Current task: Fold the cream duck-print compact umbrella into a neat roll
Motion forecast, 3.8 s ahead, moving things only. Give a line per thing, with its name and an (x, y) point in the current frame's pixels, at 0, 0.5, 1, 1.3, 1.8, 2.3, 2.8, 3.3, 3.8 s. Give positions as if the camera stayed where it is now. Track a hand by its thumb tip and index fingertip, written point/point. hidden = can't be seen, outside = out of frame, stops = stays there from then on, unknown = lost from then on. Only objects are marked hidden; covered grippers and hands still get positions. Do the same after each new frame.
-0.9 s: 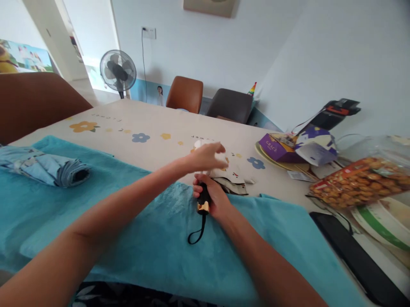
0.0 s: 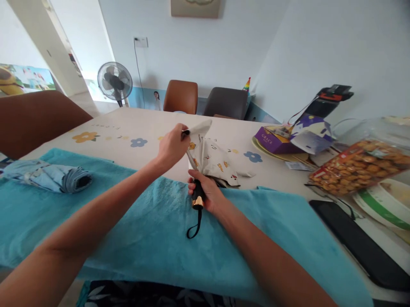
cream duck-print compact umbrella: (205, 162) (200, 163) (200, 163) (206, 160) (212, 157) (209, 153) (206, 151) (194, 159) (205, 167)
left hand: (189, 138)/(189, 133) (166, 158)/(167, 158) (168, 162)/(169, 156) (176, 162)/(178, 159) (213, 141)/(203, 128) (209, 134)/(208, 135) (204, 132)/(207, 134) (184, 123)/(185, 125) (219, 173)/(220, 164)
right hand: (188, 170)/(192, 174) (192, 165)/(193, 171) (192, 172)/(196, 175) (196, 169)/(199, 173) (192, 175)/(197, 181) (190, 174)/(194, 183) (190, 169)/(187, 169) (179, 181)/(177, 187) (189, 176)/(192, 175)

